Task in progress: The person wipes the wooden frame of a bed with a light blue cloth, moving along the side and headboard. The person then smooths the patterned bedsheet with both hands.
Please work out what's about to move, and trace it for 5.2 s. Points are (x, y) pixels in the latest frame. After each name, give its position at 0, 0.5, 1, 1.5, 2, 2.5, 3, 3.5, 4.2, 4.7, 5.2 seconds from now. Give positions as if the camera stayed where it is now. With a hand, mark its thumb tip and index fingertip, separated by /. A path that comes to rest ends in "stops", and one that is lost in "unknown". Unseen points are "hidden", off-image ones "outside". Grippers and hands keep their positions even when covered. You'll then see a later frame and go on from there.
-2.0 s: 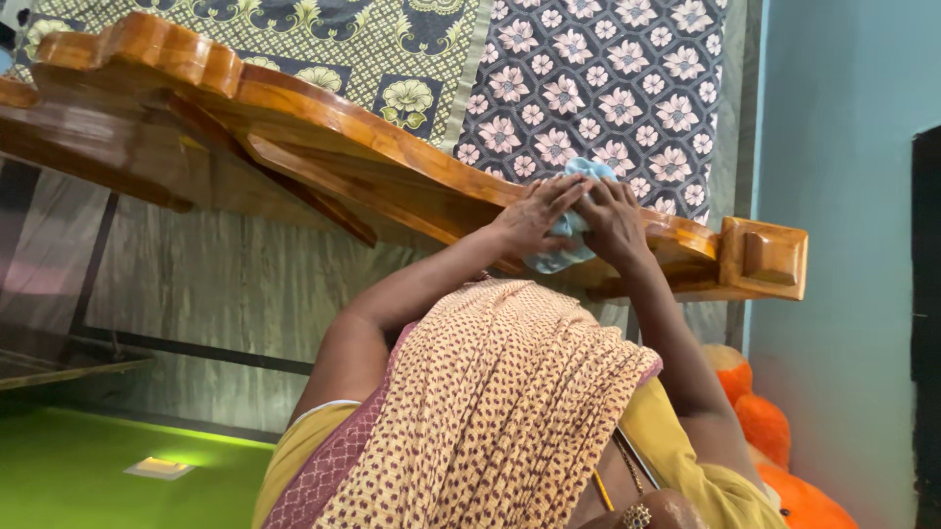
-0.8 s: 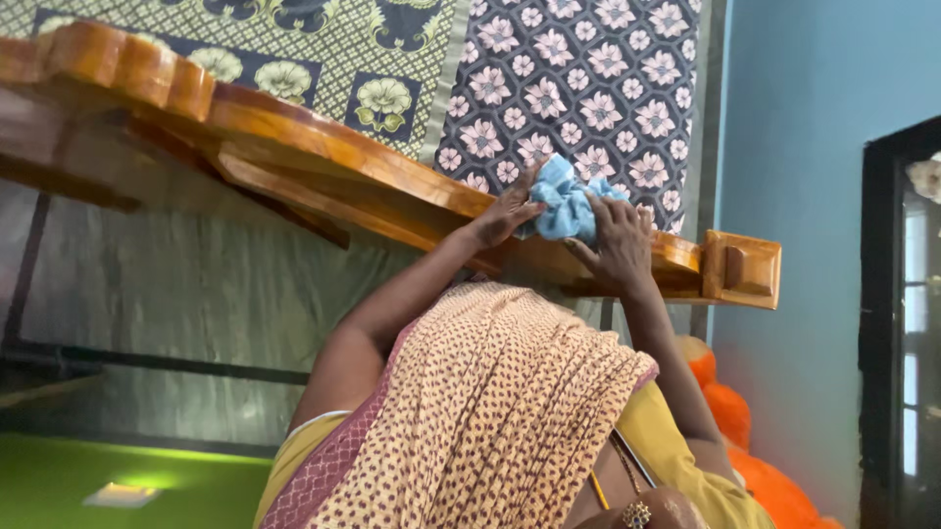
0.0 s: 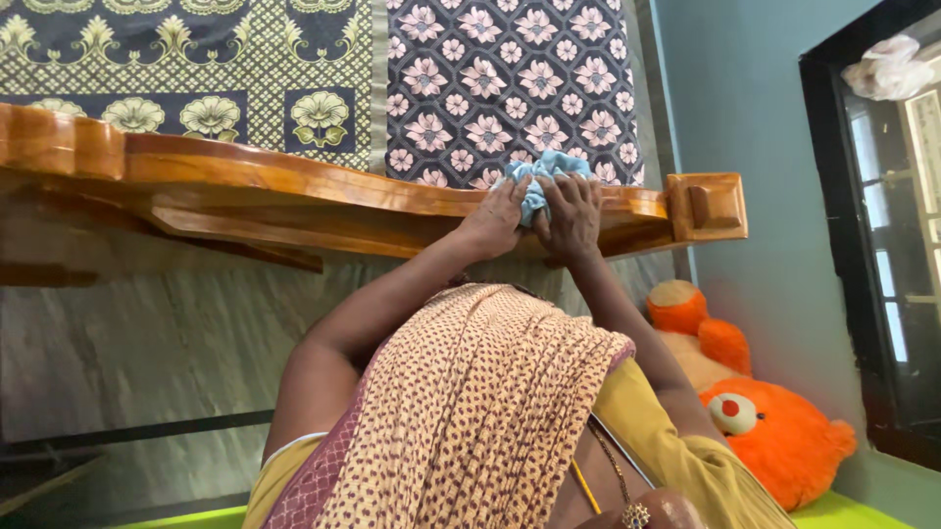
light blue cloth: (543, 181) (580, 185) (646, 187) (661, 184) (719, 189) (723, 206) (692, 188) (646, 185) (522, 170) (491, 190) (476, 195)
left hand: (528, 229)/(525, 173) (568, 222)/(576, 179) (639, 222)/(645, 176) (651, 199)/(659, 161) (732, 210)/(748, 167) (708, 253)/(742, 222) (662, 234)/(680, 196) (621, 228)/(654, 176) (499, 219)/(496, 170) (467, 216)/(473, 174) (469, 220)/(461, 172)
right hand: (537, 211)/(541, 176) (588, 217)/(597, 184) (654, 210)/(663, 189) (684, 179)/(691, 174) (746, 190)/(740, 189) (724, 244)/(743, 224) (681, 221)/(694, 197) (627, 224)/(642, 184) (505, 216)/(504, 176) (489, 232)/(490, 171) (477, 236)/(473, 176)

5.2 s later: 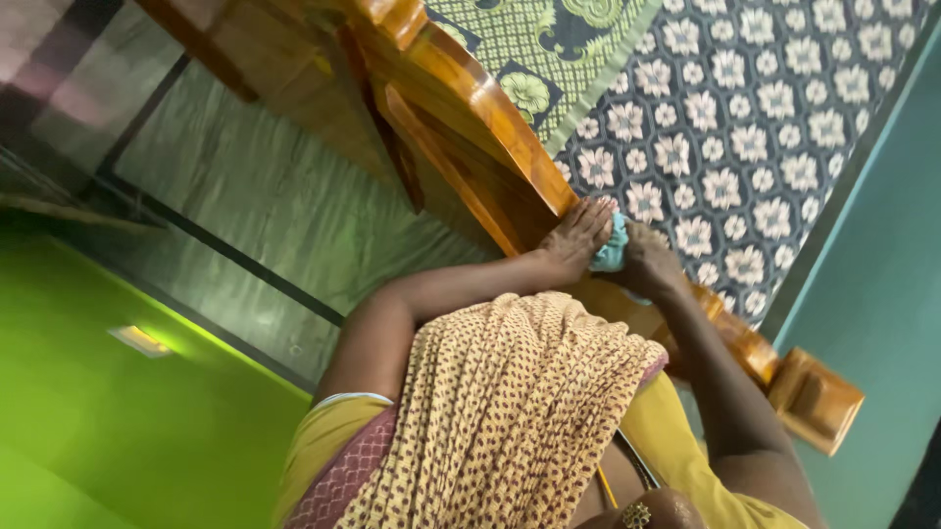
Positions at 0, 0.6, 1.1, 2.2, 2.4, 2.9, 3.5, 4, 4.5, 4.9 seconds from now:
light blue cloth: (612, 244) (532, 122) (440, 61) (502, 129) (538, 169) (485, 105) outside outside outside outside
left hand: (590, 259)/(613, 216) (532, 164)/(553, 127) (410, 80)/outside (491, 160)/(521, 111) (550, 177)/(555, 145) (510, 136)/(500, 68) outside outside outside (322, 10)/outside
right hand: (590, 277)/(622, 227) (519, 169)/(529, 120) (436, 99)/outside (511, 187)/(522, 96) (533, 229)/(554, 142) (493, 185)/(508, 65) outside outside outside outside

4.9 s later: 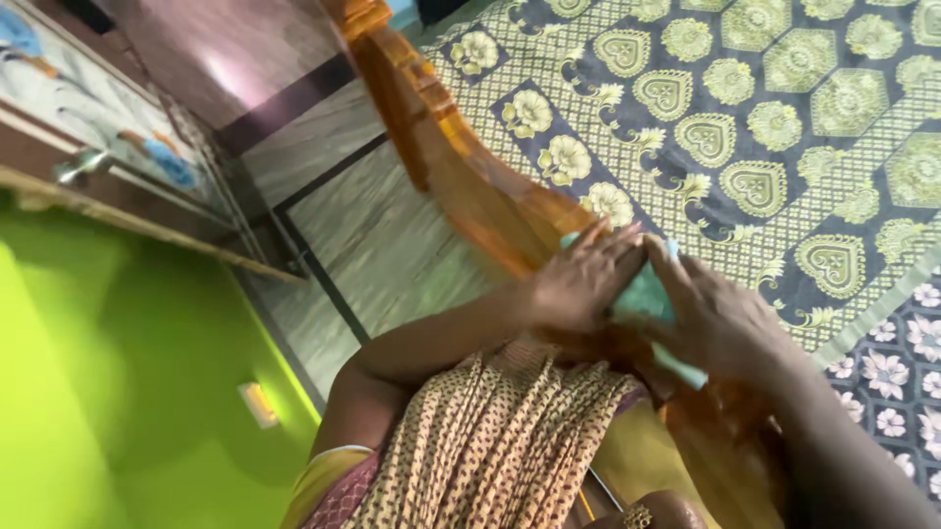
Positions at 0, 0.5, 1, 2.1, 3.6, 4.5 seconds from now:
light blue cloth: (644, 297) (645, 300) (641, 283) (661, 311) (712, 356) (777, 375)
left hand: (619, 317)/(647, 240) (610, 328)/(647, 253) (584, 305)/(628, 237) (614, 308)/(682, 264) (733, 342)/(788, 327) (777, 374)/(831, 368)
right hand: (627, 323)/(656, 242) (621, 324)/(659, 238) (574, 302)/(638, 223) (657, 307)/(686, 275) (680, 372)/(792, 346) (749, 397)/(841, 372)

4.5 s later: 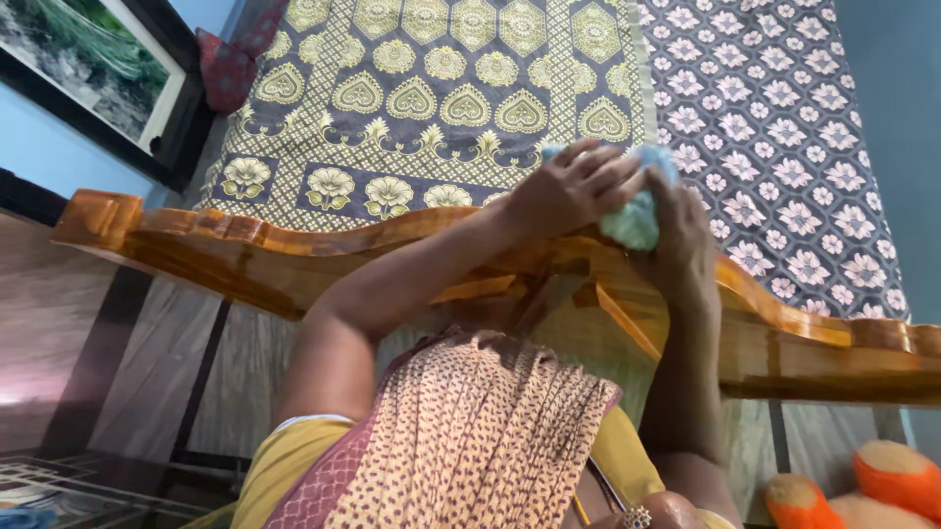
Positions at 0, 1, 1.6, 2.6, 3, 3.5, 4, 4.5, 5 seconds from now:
light blue cloth: (632, 198) (603, 199) (636, 217) (512, 196) (431, 202) (417, 208) (433, 212) (374, 224) (321, 230)
left hand: (632, 198)/(650, 167) (645, 219)/(611, 210) (667, 238)/(638, 230) (499, 218)/(498, 200) (408, 225)/(410, 212) (411, 230)/(408, 212) (425, 219)/(428, 201) (362, 235)/(369, 221) (320, 242)/(314, 230)
right hand: (634, 227)/(657, 165) (644, 223)/(637, 218) (668, 243)/(664, 219) (496, 219)/(509, 199) (413, 231)/(423, 202) (413, 235)/(414, 209) (423, 238)/(432, 200) (363, 256)/(368, 219) (320, 262)/(311, 225)

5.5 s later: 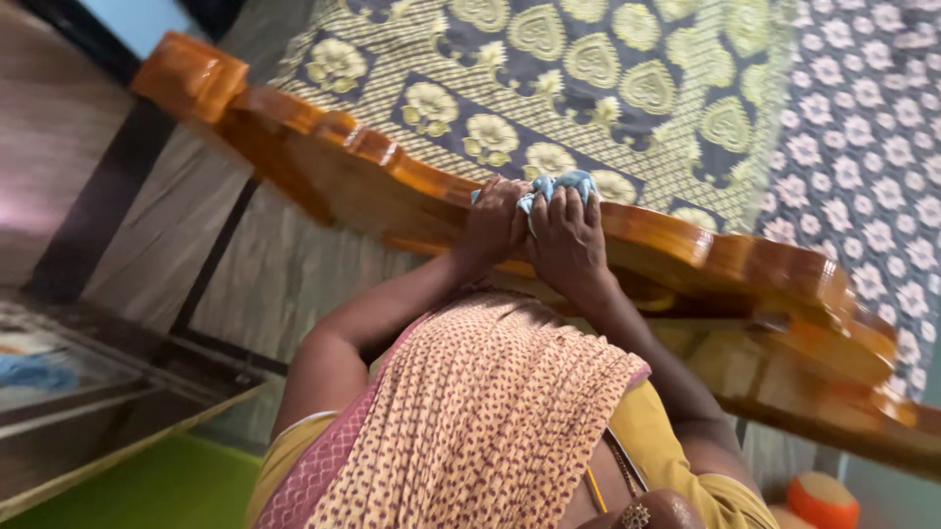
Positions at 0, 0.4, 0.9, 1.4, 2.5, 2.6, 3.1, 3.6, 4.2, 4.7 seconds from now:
light blue cloth: (544, 191) (672, 221) (677, 220) (520, 185) (631, 204) (667, 213) (704, 229) (595, 198) (453, 164) (494, 181)
left hand: (526, 208)/(529, 189) (656, 232)/(658, 205) (657, 237)/(661, 207) (496, 198)/(499, 180) (609, 210)/(613, 187) (647, 222)/(648, 194) (684, 252)/(690, 214) (566, 211)/(574, 186) (437, 173)/(436, 152) (476, 196)/(479, 173)
right hand: (529, 238)/(541, 195) (648, 267)/(680, 221) (646, 266)/(681, 219) (504, 230)/(511, 187) (606, 253)/(631, 204) (640, 263)/(671, 214) (661, 283)/(710, 236) (559, 242)/(586, 202) (436, 208)/(451, 168) (485, 215)/(492, 180)

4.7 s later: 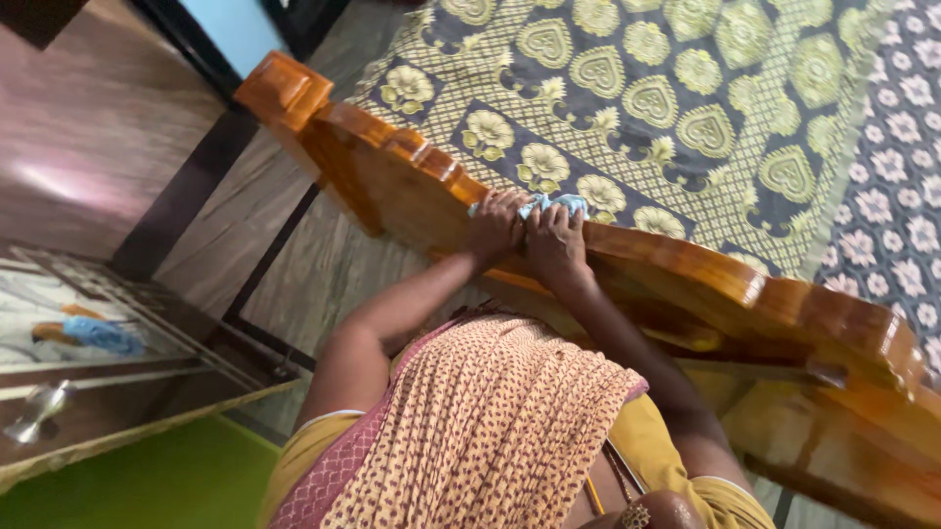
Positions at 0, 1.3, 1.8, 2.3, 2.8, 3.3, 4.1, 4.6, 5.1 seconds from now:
light blue cloth: (541, 207) (775, 265) (676, 235) (525, 198) (539, 206) (680, 230) (895, 323) (858, 313) (797, 282)
left hand: (522, 219)/(527, 198) (747, 281)/(754, 249) (648, 236)/(662, 220) (508, 199)/(511, 188) (520, 213)/(522, 197) (643, 233)/(650, 220) (913, 368)/outside (868, 348)/(873, 287) (780, 304)/(782, 265)
right hand: (528, 238)/(539, 205) (712, 307)/(770, 267) (628, 277)/(667, 228) (509, 225)/(522, 195) (521, 240)/(535, 204) (656, 265)/(671, 226) (840, 361)/(924, 334) (807, 354)/(896, 310) (740, 322)/(804, 280)

